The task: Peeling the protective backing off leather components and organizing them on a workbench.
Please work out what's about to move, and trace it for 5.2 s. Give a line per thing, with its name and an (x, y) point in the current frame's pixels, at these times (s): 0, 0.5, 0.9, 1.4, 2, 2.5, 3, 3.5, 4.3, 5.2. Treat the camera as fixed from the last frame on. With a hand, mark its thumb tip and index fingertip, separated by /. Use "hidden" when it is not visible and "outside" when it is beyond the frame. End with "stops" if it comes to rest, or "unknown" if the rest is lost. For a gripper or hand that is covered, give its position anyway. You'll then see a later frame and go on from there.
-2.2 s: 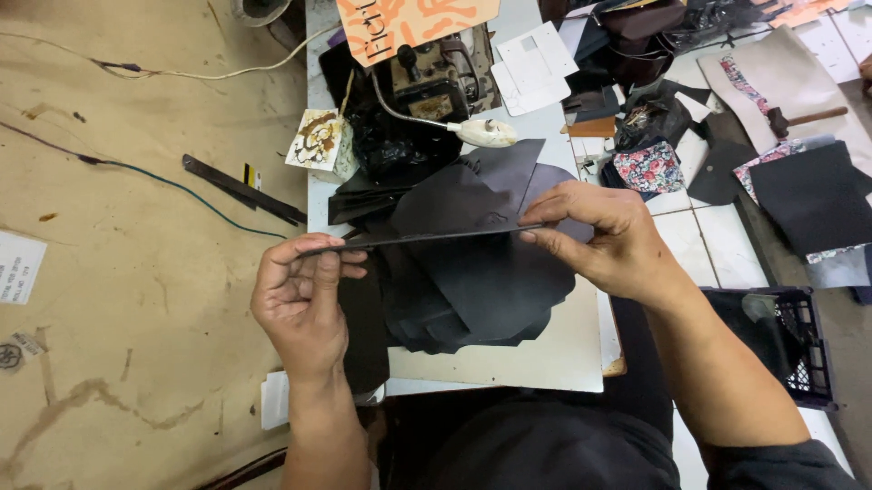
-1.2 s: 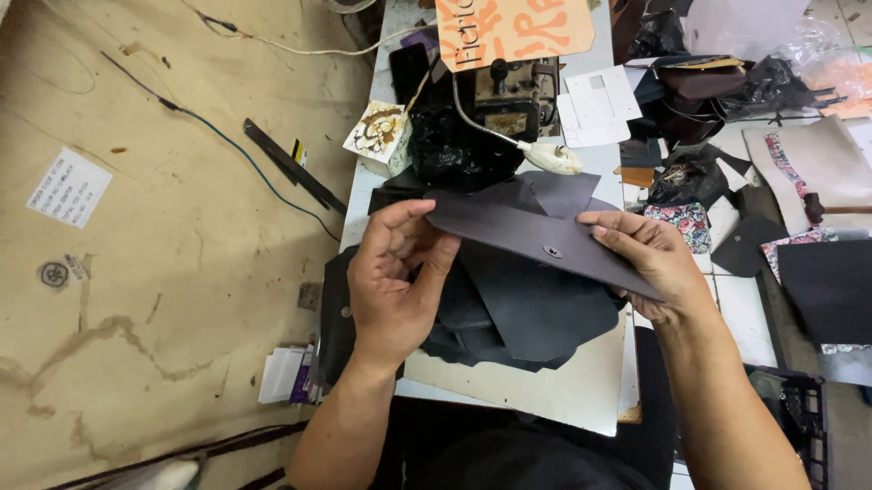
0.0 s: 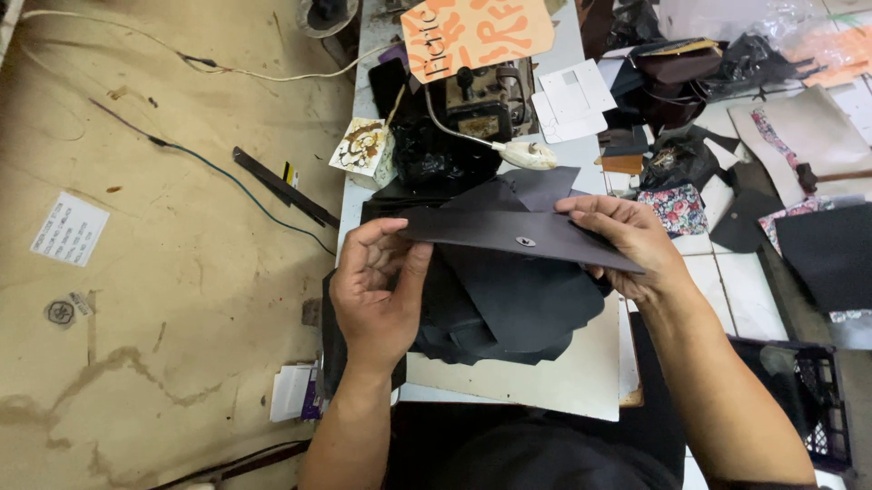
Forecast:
black leather flap with metal snap: (518, 235) (515, 234) (507, 236) (491, 242) (528, 202) (537, 185) (532, 213) (499, 231) (492, 237) (503, 233)
dark leather panel with white backing: hidden hidden hidden hidden (519, 202) (529, 185) (527, 213) (493, 232) stops
left hand: (423, 247)/(402, 224) (421, 245)/(401, 230) (413, 245)/(397, 235) (432, 252)/(414, 223) (535, 279)/(527, 220) (542, 253)/(546, 223) (531, 252)/(531, 239) (493, 257)/(492, 250) (448, 212)/(414, 184) (521, 269)/(522, 256)
right hand: (576, 217)/(563, 209) (578, 218)/(565, 210) (582, 219)/(568, 209) (580, 213)/(569, 201) (547, 249)/(540, 223) (557, 246)/(551, 230) (549, 248)/(544, 237) (511, 258)/(499, 237) (559, 231)/(553, 220) (530, 255)/(525, 247)

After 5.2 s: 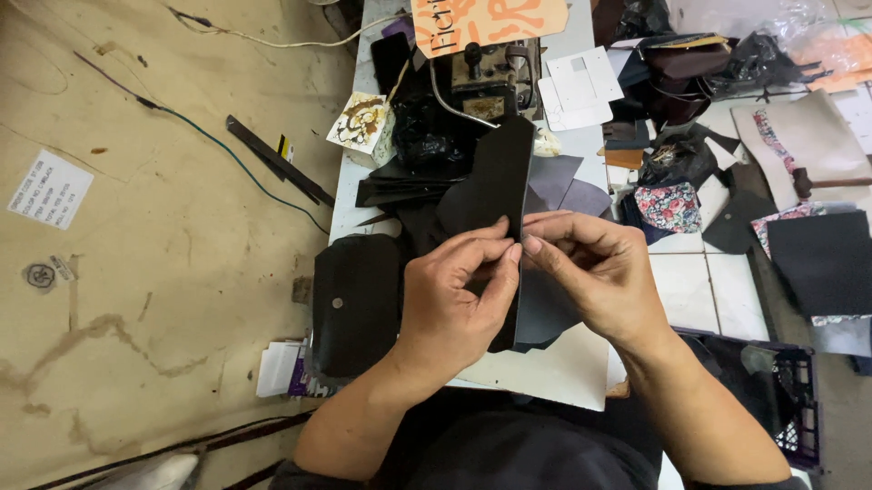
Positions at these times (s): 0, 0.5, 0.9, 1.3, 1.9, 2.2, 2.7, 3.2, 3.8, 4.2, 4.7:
black leather flap with metal snap: (501, 218) (514, 150) (473, 205) (469, 229) (472, 221) (473, 220) (474, 216) (485, 217) (495, 217) stops
dark leather panel with white backing: (493, 218) (508, 150) hidden hidden hidden hidden hidden hidden hidden hidden hidden
left hand: (518, 255)/(519, 242) (534, 263)/(510, 174) (473, 278)/(426, 231) (467, 288)/(480, 276) (473, 289)/(494, 284) (479, 298)/(482, 302) (487, 302)/(478, 293) (479, 305)/(480, 299) (485, 306)/(487, 299) stops
right hand: (528, 241)/(523, 233) (550, 253)/(541, 189) (490, 280)/(486, 272) (497, 303)/(487, 287) (507, 302)/(502, 301) (506, 301)/(505, 300) (507, 297)/(507, 299) (488, 301)/(485, 301) (492, 299)/(489, 300) (497, 298)/(495, 298) (499, 300)/(496, 301)

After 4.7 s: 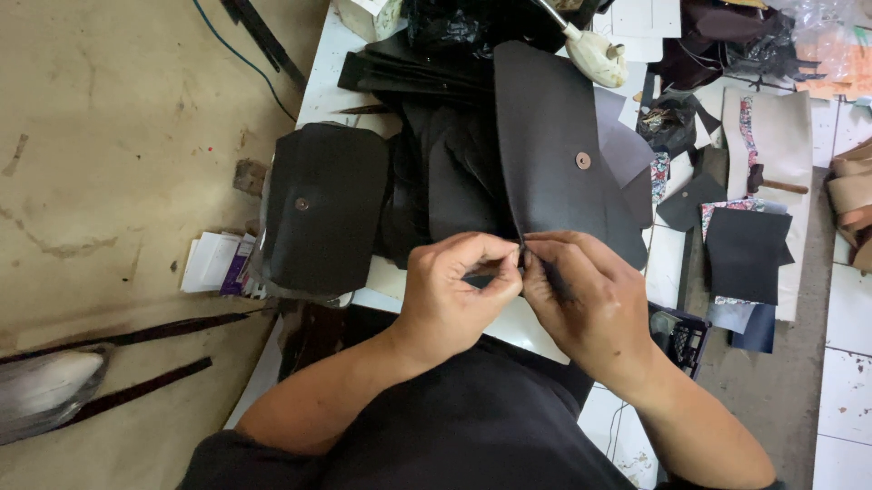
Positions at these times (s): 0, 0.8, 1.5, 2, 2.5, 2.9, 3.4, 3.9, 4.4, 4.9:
black leather flap with metal snap: (561, 152) (560, 157) (550, 153) (637, 130) (558, 146) (533, 162) (548, 201) (566, 181) (594, 196) (644, 220)
dark leather panel with white backing: hidden hidden hidden (568, 254) (518, 218) (498, 234) (527, 241) (520, 274) (552, 249) (545, 245)
left hand: (509, 257)/(515, 253) (522, 248)/(517, 262) (535, 256)/(517, 275) (532, 269)/(506, 287) (547, 243)/(551, 212) (548, 244)/(554, 240) (544, 239)/(513, 262) (529, 206)/(535, 197) (539, 234)/(539, 228) (551, 206)/(519, 223)
right hand: (532, 252)/(529, 253) (536, 251)/(531, 254) (545, 260)/(543, 254) (658, 208)/(655, 199) (563, 235)/(559, 232) (577, 255)/(580, 201) (630, 222)/(614, 210) (570, 259)/(554, 208) (610, 253)/(611, 172) (683, 183)/(652, 189)

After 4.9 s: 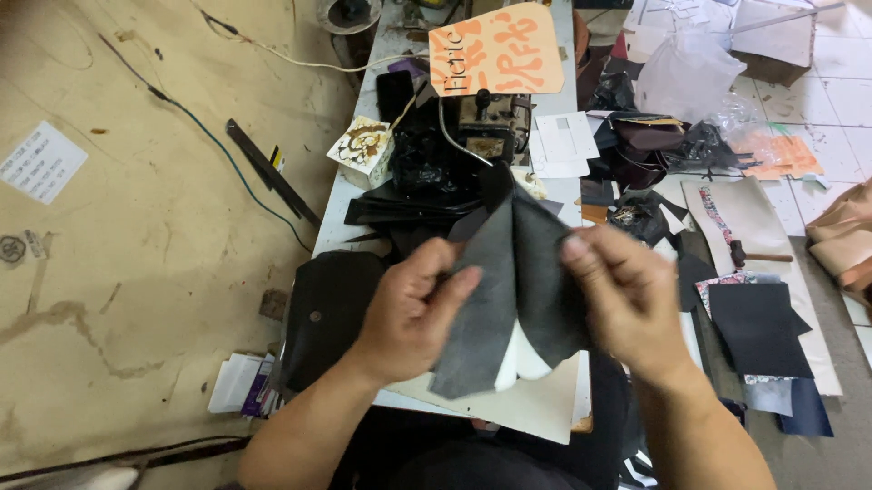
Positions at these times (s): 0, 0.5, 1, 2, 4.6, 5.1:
black leather flap with metal snap: (548, 279) (524, 310) (559, 293) (542, 325) (656, 312) (331, 300)
dark leather panel with white backing: (480, 302) (464, 346) (464, 298) (449, 340) hidden (6, 369)
left hand: (478, 275)/(461, 290) (490, 257)/(488, 250) (439, 246)/(442, 253) (473, 287)/(440, 278) unknown
right hand: (562, 251)/(550, 258) (512, 290)/(514, 231) (592, 224)/(574, 247) (542, 291)/(526, 291) (668, 245)/(678, 216) (298, 371)/(300, 344)

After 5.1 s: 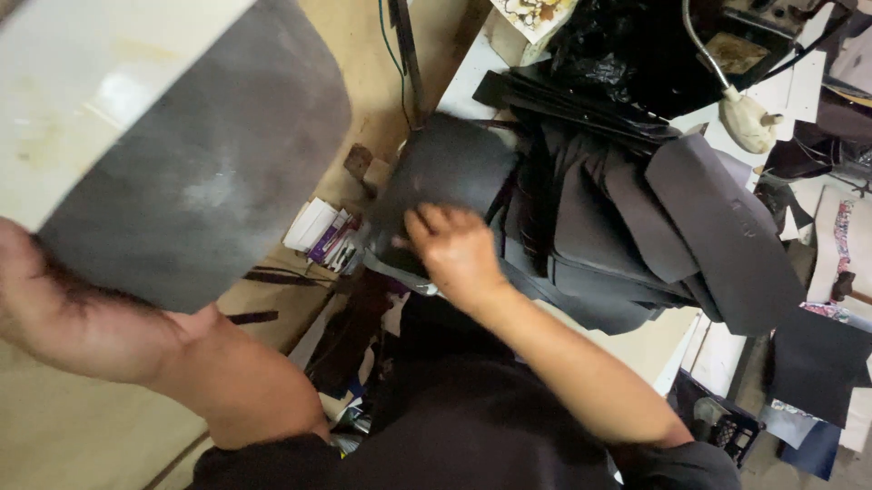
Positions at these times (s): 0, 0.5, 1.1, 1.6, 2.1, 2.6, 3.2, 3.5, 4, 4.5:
dark leather panel with white backing: (163, 143) (575, 193) outside (714, 266) hidden hidden hidden hidden hidden hidden
black leather flap with embossed logo and snap: (719, 231) (719, 231) (719, 231) (719, 231) (719, 231) (710, 208) (718, 198) (694, 215) (769, 188) (748, 181)
left hand: (12, 232)/outside (444, 240)/(393, 165) (587, 250)/(592, 202) (584, 219)/(582, 178) (697, 254)/(708, 161) (667, 257)/(675, 143) (719, 129)/(737, 58) (734, 149)/(754, 74) (727, 352)/(813, 188) (755, 174)/(729, 43)
right hand: (403, 247)/(414, 220) (701, 297)/(662, 203) outside (695, 297)/(711, 282) (730, 359)/(801, 256) (772, 309)/(758, 262) (818, 277)/(823, 223) (786, 256)/(778, 234) outside (840, 270)/(856, 255)

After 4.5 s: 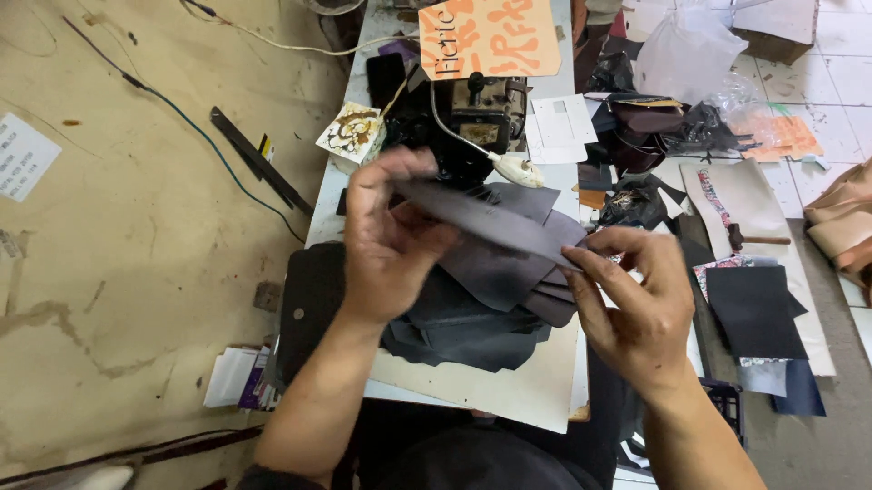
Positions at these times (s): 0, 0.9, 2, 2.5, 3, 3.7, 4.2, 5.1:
black leather flap with embossed logo and snap: (490, 225) (483, 251) (487, 251) (487, 246) (486, 247) (483, 244) (475, 244) (466, 249)
left hand: (457, 229)/(391, 162) (484, 293)/(479, 281) (473, 303)/(475, 295) (469, 300)/(471, 292) (462, 301)/(464, 296) (456, 300)/(459, 298) (459, 300)/(466, 304) (461, 308)/(467, 317)
right hand: (567, 264)/(562, 253) (494, 288)/(486, 282) (489, 297)/(482, 295) (484, 297)/(478, 295) (476, 298)/(471, 298) (479, 296)/(472, 299) (468, 298)/(465, 300) (469, 302)/(471, 295)

